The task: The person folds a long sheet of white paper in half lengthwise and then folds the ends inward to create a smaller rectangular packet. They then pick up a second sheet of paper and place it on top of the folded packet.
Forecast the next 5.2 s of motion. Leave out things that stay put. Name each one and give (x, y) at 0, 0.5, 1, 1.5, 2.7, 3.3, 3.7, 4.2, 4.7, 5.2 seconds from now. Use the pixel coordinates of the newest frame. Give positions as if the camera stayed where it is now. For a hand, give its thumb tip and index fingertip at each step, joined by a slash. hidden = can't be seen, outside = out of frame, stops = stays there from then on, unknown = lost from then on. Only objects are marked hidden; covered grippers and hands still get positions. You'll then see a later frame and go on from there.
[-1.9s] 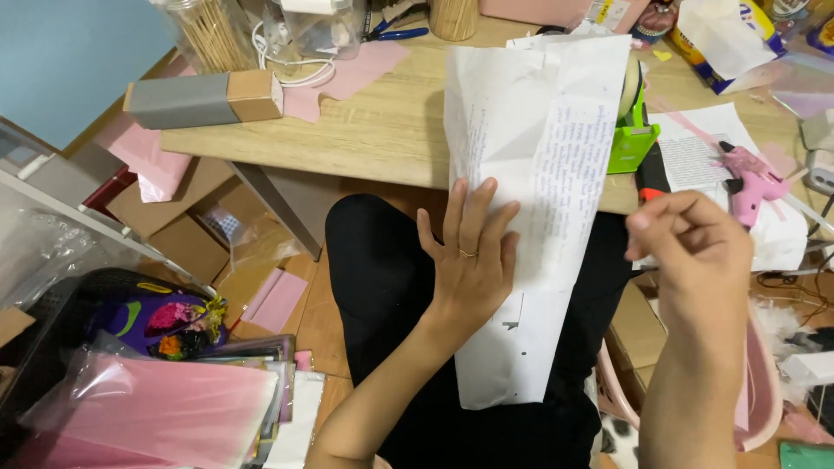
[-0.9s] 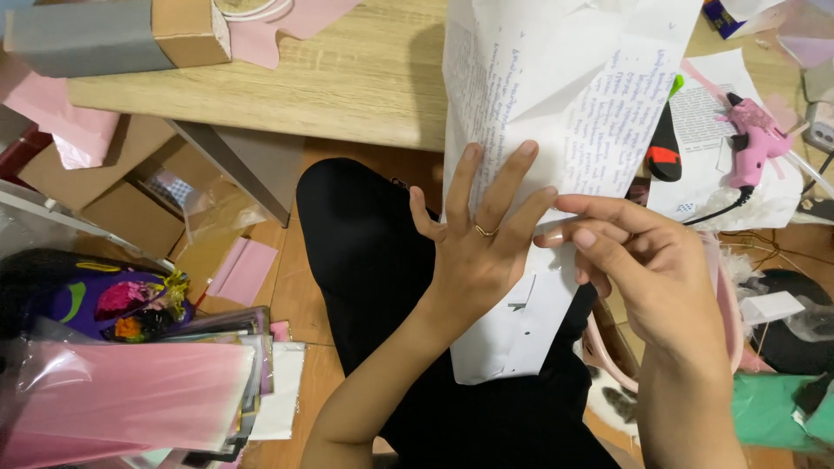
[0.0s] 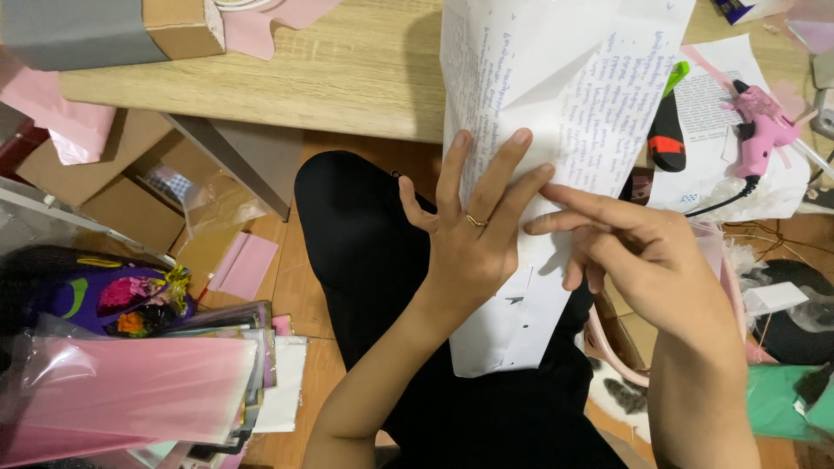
box wrapped in white scrap paper: (545, 156) (543, 154) (546, 153) (547, 186) (620, 165) (673, 188) (665, 196) (633, 208) (697, 207) (684, 241)
left hand: (513, 185)/(546, 163) (496, 181)/(539, 161) (489, 188)/(547, 171) (563, 193)/(462, 116) (469, 148)/(456, 79) (591, 395)/(469, 174) (556, 351)/(524, 178) (568, 334)/(537, 244) (578, 302)/(539, 223) (583, 277)/(552, 201)
right hand: (590, 228)/(546, 188) (588, 264)/(533, 215) (571, 323)/(513, 286) (670, 166)/(614, 108) (692, 192)/(751, 145) (722, 270)/(709, 239) (727, 273)/(742, 198) (800, 314)/(713, 208) outside (653, 259)/(702, 214)

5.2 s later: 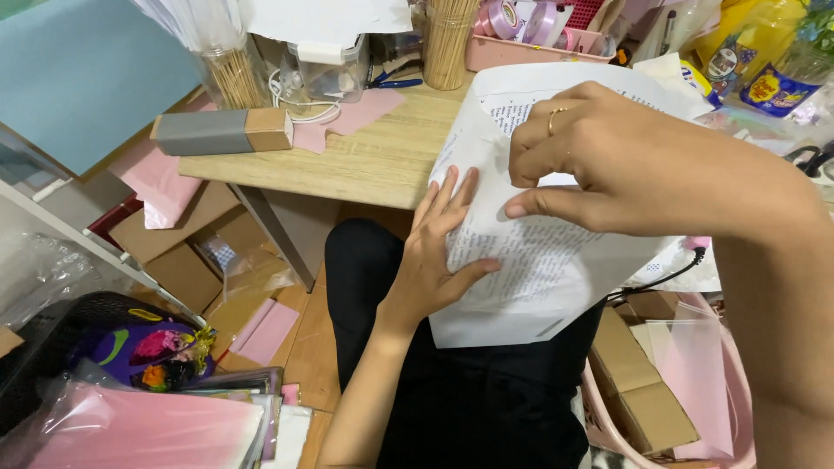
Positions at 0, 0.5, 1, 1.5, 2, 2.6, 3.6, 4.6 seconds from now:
box wrapped in white scrap paper: (541, 228) (560, 215) (560, 218) (538, 221) (529, 231) (526, 232) (514, 230) (513, 231)
left hand: (501, 265)/(474, 212) (488, 263)/(487, 226) (496, 286)/(493, 240) (501, 297)/(503, 256) (472, 259)/(477, 255) (493, 215)/(466, 223) (442, 202)/(463, 220) (529, 265)/(539, 219)
right hand: (507, 224)/(540, 208) (782, 213)/(807, 149) (661, 273)/(700, 208) (629, 274)/(613, 243) (608, 246)/(602, 245) (576, 200)/(587, 223) (560, 194)/(571, 174) (566, 239)/(540, 218)

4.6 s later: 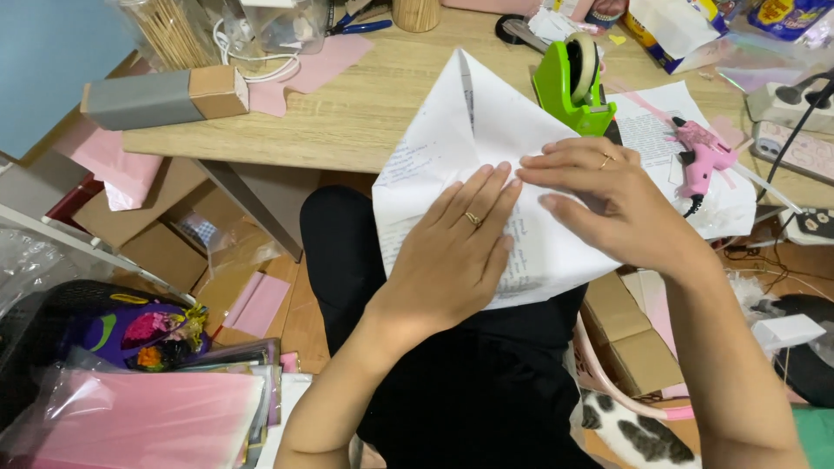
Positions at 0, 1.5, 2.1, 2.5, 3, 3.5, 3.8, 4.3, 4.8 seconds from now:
box wrapped in white scrap paper: (489, 195) (494, 228) (493, 234) (496, 220) (481, 213) (478, 213) (477, 215) (479, 209) (492, 207)
left hand: (508, 235)/(518, 180) (515, 283)/(527, 225) (519, 290)/(529, 234) (530, 277)/(512, 215) (521, 275)/(493, 222) (517, 275)/(492, 221) (514, 278)/(492, 228) (514, 272)/(493, 223) (511, 266)/(495, 215)
right hand: (549, 201)/(520, 178) (644, 58)/(657, 43) (621, 148)/(619, 149) (635, 124)/(639, 118) (476, 204)/(469, 199) (476, 194)/(468, 192) (498, 200)/(479, 171) (489, 184)/(532, 158) (546, 177)/(597, 127)

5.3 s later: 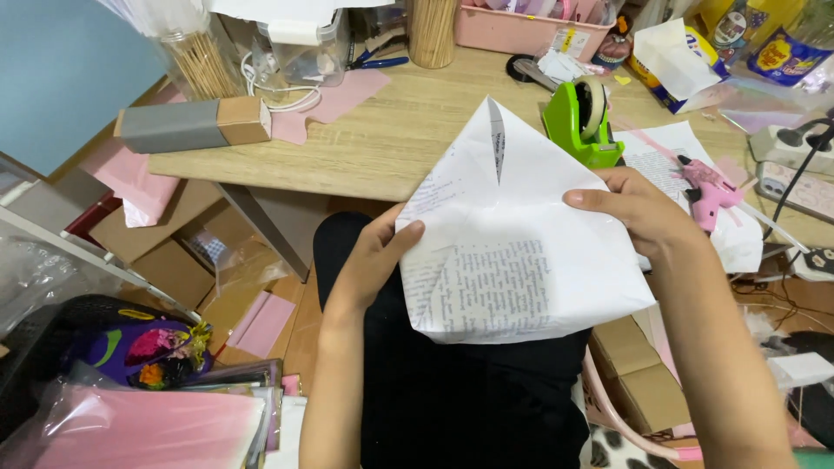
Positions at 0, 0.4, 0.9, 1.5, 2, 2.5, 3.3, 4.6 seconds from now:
box wrapped in white scrap paper: (515, 241) (536, 260) (528, 293) (534, 319) (547, 312) (543, 315) (529, 297) (531, 315)
left hand: (421, 223)/(437, 205) (437, 194)/(458, 213) (441, 225)/(465, 215) (435, 263)/(449, 268) (557, 337)/(553, 267) (523, 301)/(544, 297) (547, 353)/(516, 322) (462, 286)/(455, 223)
right hand: (570, 204)/(557, 202) (606, 196)/(591, 195) (596, 237)/(577, 219) (611, 264)/(603, 272) (608, 244)/(605, 245) (687, 266)/(655, 207) (521, 338)/(521, 293) (523, 377)/(518, 346)

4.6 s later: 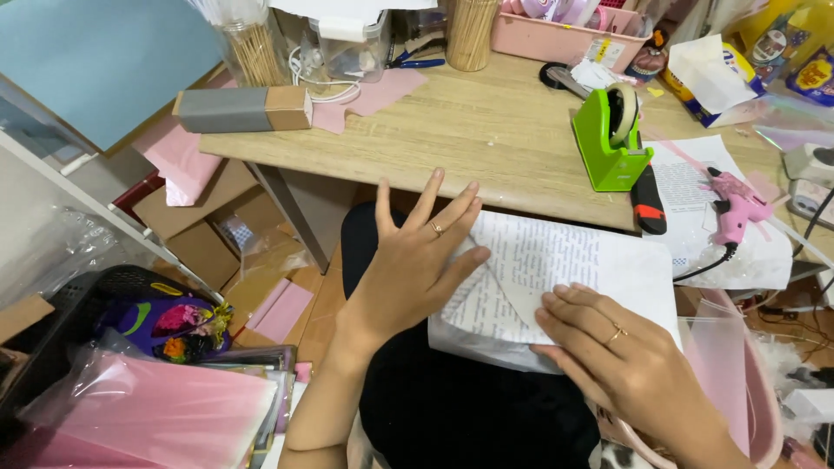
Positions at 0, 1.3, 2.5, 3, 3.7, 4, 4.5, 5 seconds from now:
box wrapped in white scrap paper: (550, 289) (536, 256) (536, 249) (538, 252) (526, 251) (526, 251) (528, 253) (538, 260)
left hand: (487, 257)/(484, 203) (512, 258)/(527, 244) (500, 268)/(517, 258) (499, 274)/(515, 263) (501, 275)/(494, 241) (502, 275)/(501, 245) (505, 278)/(508, 254) (505, 286)/(510, 266)
right hand: (539, 348)/(536, 317) (561, 263)/(561, 261) (642, 166)/(656, 164) (660, 175)/(663, 180) (515, 258)/(523, 270) (514, 263)/(533, 278) (525, 267)/(542, 272) (550, 286)/(595, 264)

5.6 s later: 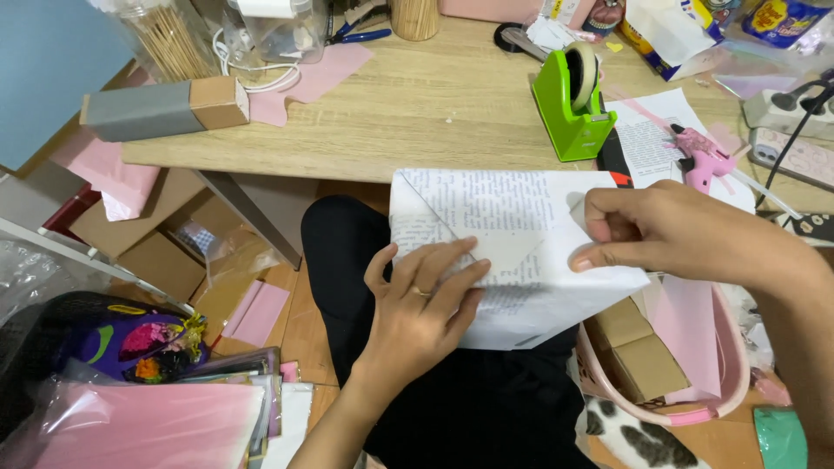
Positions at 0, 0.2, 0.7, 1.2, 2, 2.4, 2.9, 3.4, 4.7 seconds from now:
box wrapped in white scrap paper: (511, 254) (498, 239) (469, 225) (483, 205) (521, 266) (485, 258) (475, 212) (452, 176) (448, 160)
left hand: (478, 282)/(483, 268) (453, 270)/(400, 227) (404, 265)/(390, 233) (379, 273)/(411, 243) (354, 236)/(388, 155) (390, 205)/(382, 158) (384, 201)/(386, 175) (323, 9)/outside outside
right hand: (575, 268)/(629, 249) (628, 204)/(603, 177) (551, 252)/(538, 233) (559, 262)/(536, 258) (649, 233)/(593, 165) (570, 194)/(544, 161) (567, 170)/(568, 127) (497, 130)/(486, 127) (505, 139)/(490, 135)

